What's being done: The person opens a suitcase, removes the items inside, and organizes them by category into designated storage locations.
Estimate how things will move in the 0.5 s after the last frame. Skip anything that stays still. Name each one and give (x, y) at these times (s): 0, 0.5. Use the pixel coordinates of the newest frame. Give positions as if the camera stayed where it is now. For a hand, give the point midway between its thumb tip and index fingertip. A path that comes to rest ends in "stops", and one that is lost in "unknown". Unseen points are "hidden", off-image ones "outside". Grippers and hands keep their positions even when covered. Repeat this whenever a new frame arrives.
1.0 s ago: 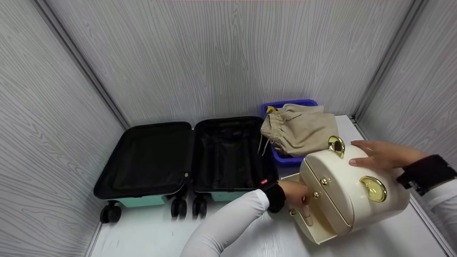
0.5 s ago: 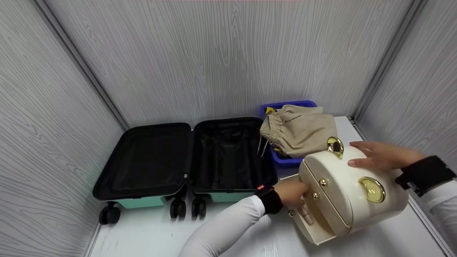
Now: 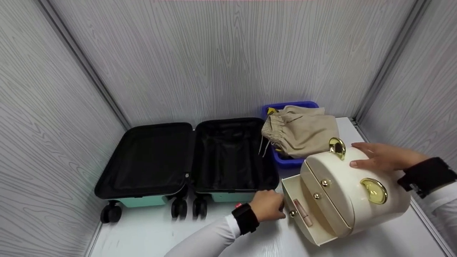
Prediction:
left hand: (278, 208) (298, 213)

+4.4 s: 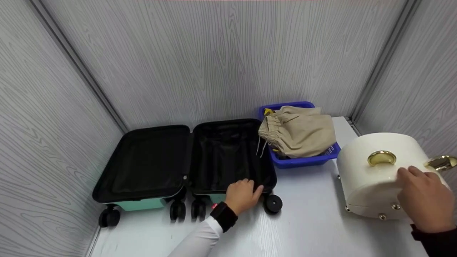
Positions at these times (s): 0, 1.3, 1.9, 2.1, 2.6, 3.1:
cream cosmetic organizer with gold ears and drawers: (389, 176) (396, 167) (388, 150) (385, 147) (378, 136) (369, 126)
right hand: (401, 183) (391, 171) (384, 154) (382, 150) (374, 137) (365, 125)

